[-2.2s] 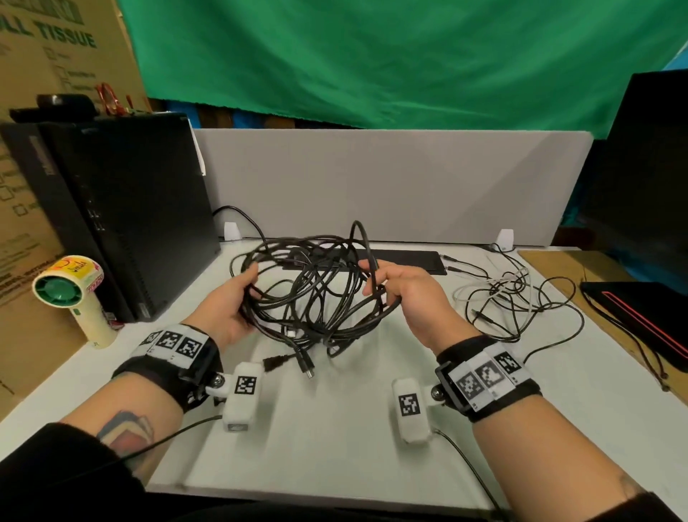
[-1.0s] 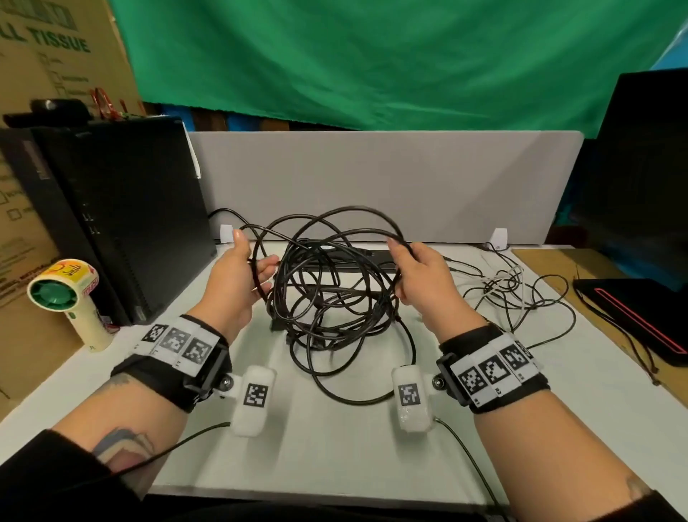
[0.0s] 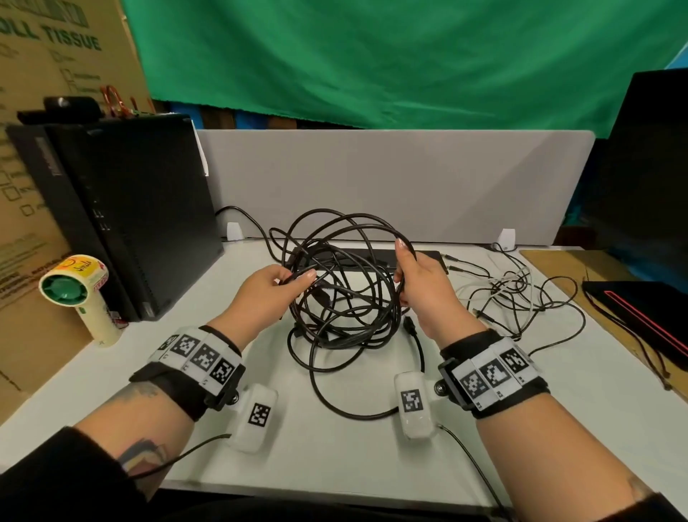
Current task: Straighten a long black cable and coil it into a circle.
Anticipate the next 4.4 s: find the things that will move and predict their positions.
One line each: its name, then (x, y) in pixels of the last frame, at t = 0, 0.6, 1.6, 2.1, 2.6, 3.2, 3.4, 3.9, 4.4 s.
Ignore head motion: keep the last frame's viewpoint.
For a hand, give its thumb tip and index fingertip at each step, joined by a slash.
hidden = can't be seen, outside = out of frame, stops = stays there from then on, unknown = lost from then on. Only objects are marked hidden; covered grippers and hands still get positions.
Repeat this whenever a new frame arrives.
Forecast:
tangled bundle of black cables: (344, 293) (344, 298) (334, 307) (321, 319) (310, 322) (287, 315) (276, 312) (256, 243) (286, 277)
left hand: (313, 270)/(294, 287) (240, 277)/(251, 296) (270, 276)/(280, 296) (276, 305)/(278, 306) (354, 321)/(336, 279) (276, 272)/(314, 270) (247, 274)/(289, 274) (208, 241)/(245, 221) (296, 291)/(281, 246)
right hand: (398, 239)/(395, 270) (407, 259)/(403, 270) (352, 303)/(395, 259) (375, 290)/(376, 296) (352, 294)/(339, 282) (340, 286)/(345, 294) (366, 251)/(358, 262) (410, 216)/(400, 226) (367, 248)/(351, 253)

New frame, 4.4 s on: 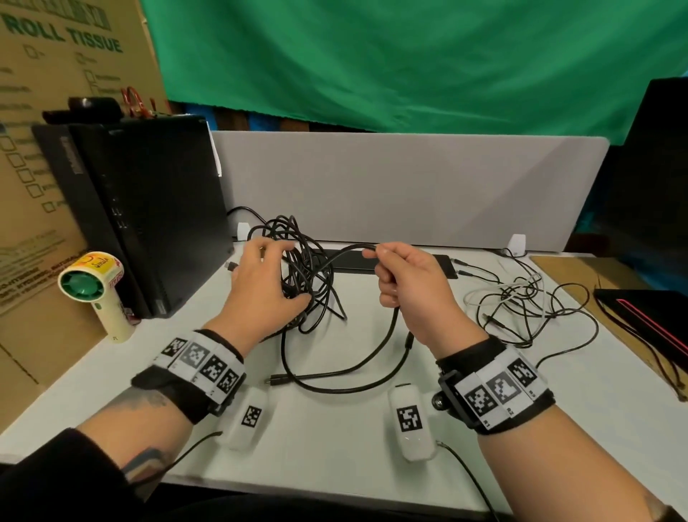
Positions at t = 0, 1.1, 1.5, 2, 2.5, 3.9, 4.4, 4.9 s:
tangled bundle of black cables: (299, 278) (322, 294) (321, 296) (281, 273) (304, 283) (306, 319) (296, 318) (283, 293)
long black cable: hidden hidden hidden hidden hidden (375, 225) (365, 227) (345, 196)
left hand: (308, 292)/(294, 247) (326, 306)/(327, 287) (292, 307)/(299, 283) (255, 278)/(253, 262) (270, 286)/(269, 274) (265, 298)/(315, 280) (300, 275)/(305, 249) (367, 302)/(367, 309)
right hand: (380, 251)/(364, 255) (352, 279)/(351, 298) (365, 287)/(364, 292) (444, 243)/(426, 253) (383, 271)/(386, 279) (397, 233)/(401, 241) (382, 255)/(394, 239) (403, 235)/(394, 199)

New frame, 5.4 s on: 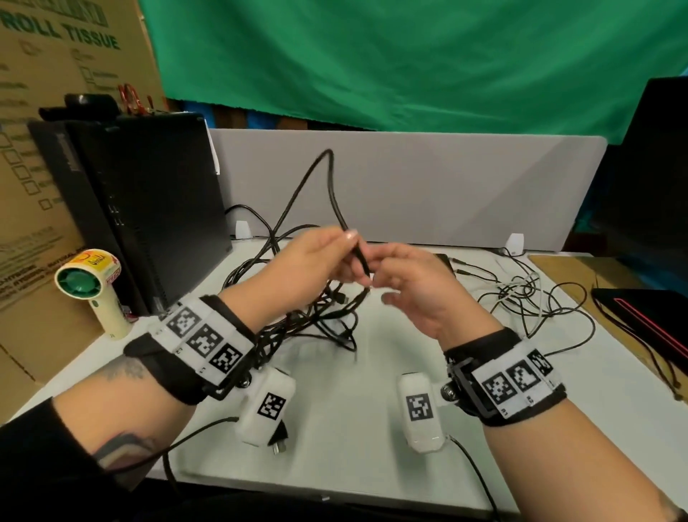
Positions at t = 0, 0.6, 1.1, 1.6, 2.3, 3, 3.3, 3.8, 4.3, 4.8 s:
tangled bundle of black cables: (301, 310) (291, 291) (286, 301) (282, 313) (288, 306) (269, 290) (273, 306) (264, 311) (242, 314) (238, 310)
long black cable: (329, 152) (347, 145) (351, 151) (329, 183) (345, 186) (299, 101) (297, 154) (265, 163) (274, 147) (172, 206)
left hand: (353, 233)/(368, 259) (343, 321)/(361, 281) (296, 315)/(309, 278) (308, 281)/(263, 292) (280, 249)/(253, 211) (234, 180)/(235, 197) (260, 187)/(255, 208) (264, 219)/(263, 218) (259, 276)/(250, 294) (250, 265)/(220, 284)
right hand: (376, 280)/(364, 256) (404, 229)/(392, 253) (427, 232)/(412, 251) (402, 264)/(388, 267) (443, 216)/(427, 210) (374, 256)/(401, 211) (320, 250)/(334, 199) (246, 233)/(244, 254) (313, 85)/(299, 93) (214, 239)/(213, 251)

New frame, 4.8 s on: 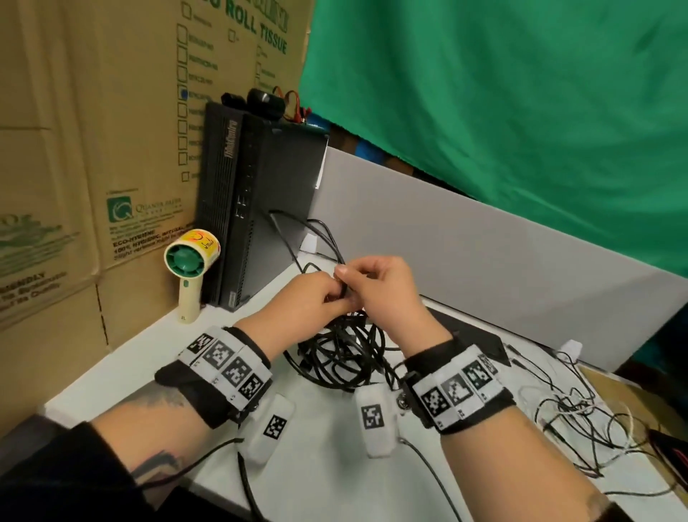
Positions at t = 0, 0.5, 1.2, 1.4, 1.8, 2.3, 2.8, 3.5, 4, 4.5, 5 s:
tangled bundle of black cables: (340, 347) (336, 343) (339, 344) (341, 344) (342, 344) (336, 334) (360, 313) (361, 346) (356, 354) (358, 363) (353, 358)
long black cable: (312, 224) (353, 149) (415, 118) (408, 166) (391, 195) (398, 161) (428, 206) (474, 233) (473, 220) (455, 87) (464, 74)
left hand: (359, 303)/(328, 314) (343, 301)/(308, 303) (341, 294)/(314, 305) (344, 280)/(330, 290) (345, 290)/(324, 299) (331, 280)/(319, 290) (331, 278)/(306, 294) (335, 307)/(319, 343) (334, 312)/(330, 315) (366, 310)/(345, 302) (316, 286)/(312, 272)
right hand: (341, 269)/(336, 280) (387, 195)/(379, 204) (432, 150)/(431, 148) (388, 199)/(392, 193) (379, 205)/(376, 211) (373, 191)/(375, 195) (450, 198)/(442, 190) (435, 190)/(432, 193) (504, 206)/(495, 197) (477, 155)/(497, 149) (498, 149)/(516, 145)

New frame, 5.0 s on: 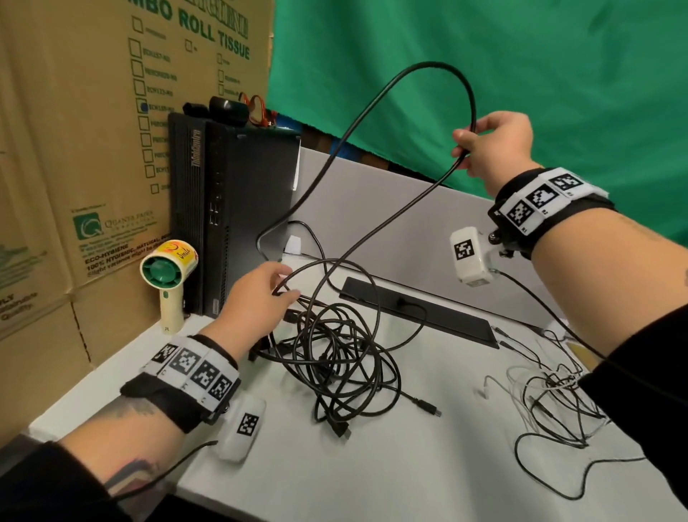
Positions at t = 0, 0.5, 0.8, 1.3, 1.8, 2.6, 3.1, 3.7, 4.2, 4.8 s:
tangled bundle of black cables: (335, 353) (326, 353) (308, 353) (318, 343) (319, 346) (301, 358) (311, 363) stops
long black cable: (419, 66) (421, 90) (378, 160) (391, 157) (445, 155) (498, 133) (395, 163) (410, 192) (428, 215) (422, 234)
left hand: (295, 285)/(291, 273) (309, 255)/(306, 263) (284, 225)/(274, 234) (308, 172)/(306, 185) (348, 132)/(349, 146) (401, 16)/(411, 20) (382, 49)/(373, 61) (427, 185)/(390, 182) (387, 254)/(386, 227) (358, 278)/(356, 270)
right hand: (460, 136)/(476, 131) (414, 187)/(416, 184) (381, 236)/(383, 236) (400, 220)/(407, 224) (322, 298)/(330, 295) (319, 241)/(316, 232) (395, 251)/(394, 264) (462, 186)/(460, 161) (483, 193)/(489, 171) (493, 235)/(503, 212)

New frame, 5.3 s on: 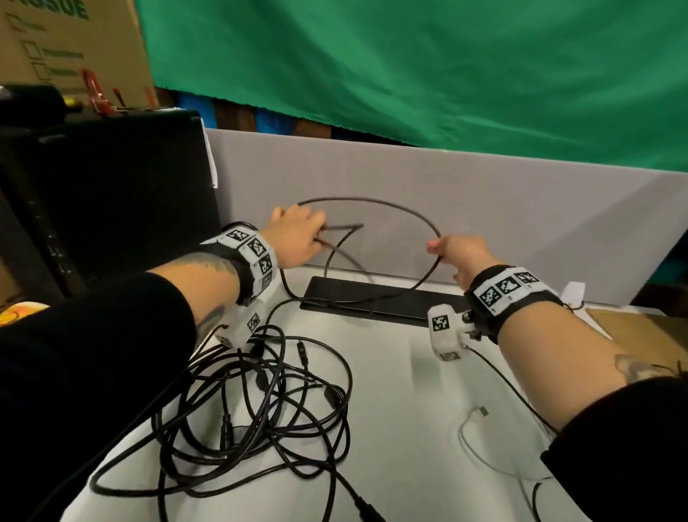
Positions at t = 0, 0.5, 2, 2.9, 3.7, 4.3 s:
tangled bundle of black cables: (249, 414) (249, 414) (233, 447) (235, 434) (234, 447) outside
long black cable: (365, 237) (336, 277) stops
left hand: (323, 243)/(317, 235) (279, 317)/(258, 300) (251, 320)/(250, 323) (268, 309)/(260, 254) (216, 248)/(236, 226) outside
right hand: (431, 248)/(433, 247) (360, 262)/(358, 264) (427, 251)/(422, 252) (332, 287)/(319, 299) (372, 328)/(368, 338) (219, 365)/(212, 346)

